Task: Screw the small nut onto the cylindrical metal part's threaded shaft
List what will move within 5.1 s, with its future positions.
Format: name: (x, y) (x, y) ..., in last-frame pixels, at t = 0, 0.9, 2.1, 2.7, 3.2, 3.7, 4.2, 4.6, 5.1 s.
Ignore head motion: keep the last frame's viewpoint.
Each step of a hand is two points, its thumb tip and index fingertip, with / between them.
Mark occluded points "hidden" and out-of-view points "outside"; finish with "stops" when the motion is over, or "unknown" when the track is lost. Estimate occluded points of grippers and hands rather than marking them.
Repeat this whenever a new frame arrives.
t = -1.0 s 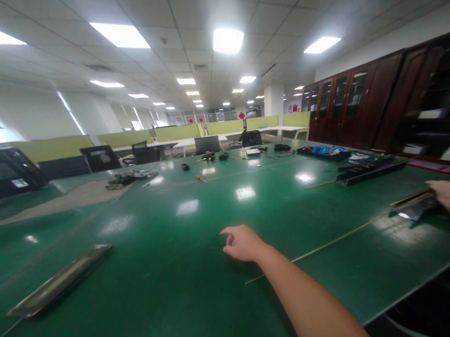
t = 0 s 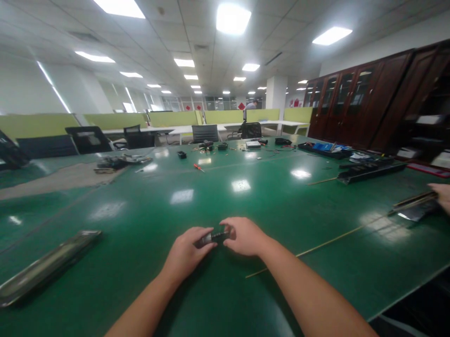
right hand: (226, 243)/(219, 226) (221, 243)/(217, 239) (221, 242)/(219, 239) (221, 242)/(219, 239) (222, 241)/(221, 238) (222, 241)/(221, 239) (223, 240)/(222, 237) stops

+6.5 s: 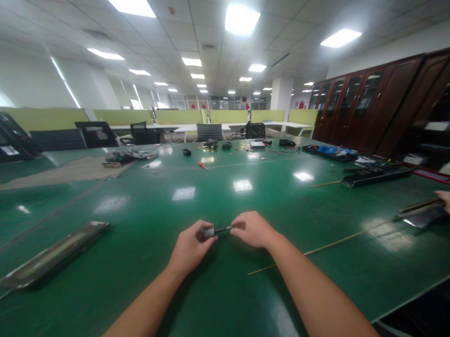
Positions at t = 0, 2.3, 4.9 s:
left hand: (215, 237)/(213, 230) (199, 231)/(193, 222) (166, 229)/(160, 223)
right hand: (232, 231)/(230, 229) (235, 219)/(234, 215) (240, 229)/(235, 219)

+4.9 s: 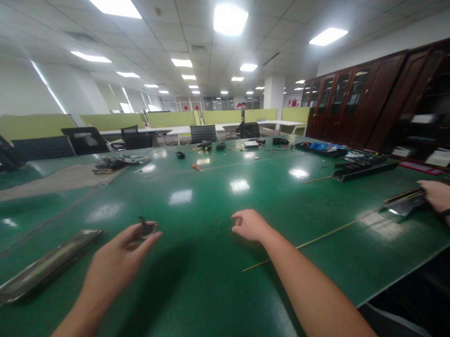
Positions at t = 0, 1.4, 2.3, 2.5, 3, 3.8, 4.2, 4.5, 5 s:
cylindrical metal part with threaded shaft: (146, 229) (208, 247) (206, 246) (206, 246) (206, 245) (204, 243) stops
left hand: (159, 233)/(154, 227) (212, 250)/(214, 241) (211, 248)/(212, 240) (210, 248)/(211, 240) (210, 248)/(211, 239) (209, 247)/(210, 238) stops
right hand: (235, 229)/(230, 219) (218, 248)/(215, 244) (218, 247)/(215, 243) (218, 247)/(216, 244) (220, 245)/(218, 243) (222, 243)/(220, 241) (223, 241)/(222, 239) stops

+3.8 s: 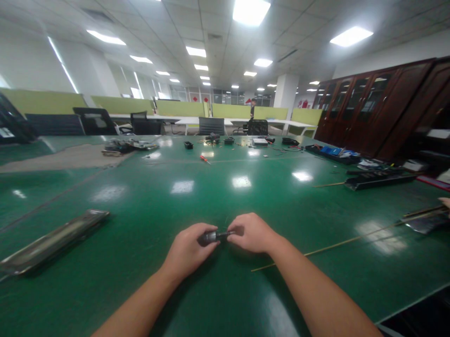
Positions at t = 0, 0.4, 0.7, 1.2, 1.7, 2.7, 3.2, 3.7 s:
cylindrical metal part with threaded shaft: (212, 237) (211, 236) (210, 236) (209, 235) (209, 234) (173, 217) hidden hidden
left hand: (216, 241)/(217, 232) (215, 240)/(216, 231) (215, 239)/(215, 230) (214, 239)/(214, 230) (213, 238)/(214, 229) (180, 224)/(178, 216) unknown
right hand: (230, 238)/(228, 236) (231, 237)/(230, 234) (231, 237)/(230, 234) (232, 235)/(230, 232) (233, 234)/(231, 231) (251, 210)/(252, 216) (248, 217)/(250, 216) (238, 218)/(238, 215)

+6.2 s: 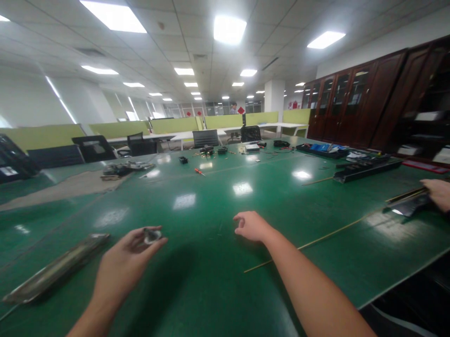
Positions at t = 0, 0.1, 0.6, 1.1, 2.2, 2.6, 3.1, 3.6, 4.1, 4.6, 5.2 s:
cylindrical metal part with threaded shaft: (151, 236) (185, 229) (205, 244) stops
left hand: (167, 238)/(158, 230) (195, 233)/(190, 224) (210, 247)/(209, 238) (214, 250)/(215, 243) (213, 251)/(214, 242) stops
right hand: (237, 231)/(232, 221) (236, 231)/(232, 220) (223, 248)/(216, 233) (219, 250)/(215, 244) (218, 248)/(216, 246) (219, 248)/(217, 246) (219, 248)/(217, 245) (220, 248)/(217, 246) (219, 247)/(218, 245) stops

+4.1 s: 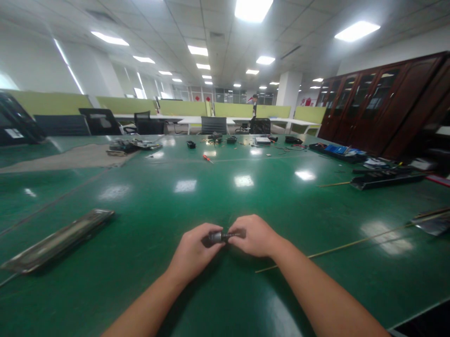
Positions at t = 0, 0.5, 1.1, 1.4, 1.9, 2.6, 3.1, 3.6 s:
right hand: (230, 240)/(228, 238) (231, 239)/(229, 237) (230, 239)/(230, 236) (231, 239)/(230, 237) (232, 238)/(231, 235) (234, 235)/(234, 233) (235, 234)/(234, 231) (236, 232)/(235, 230)

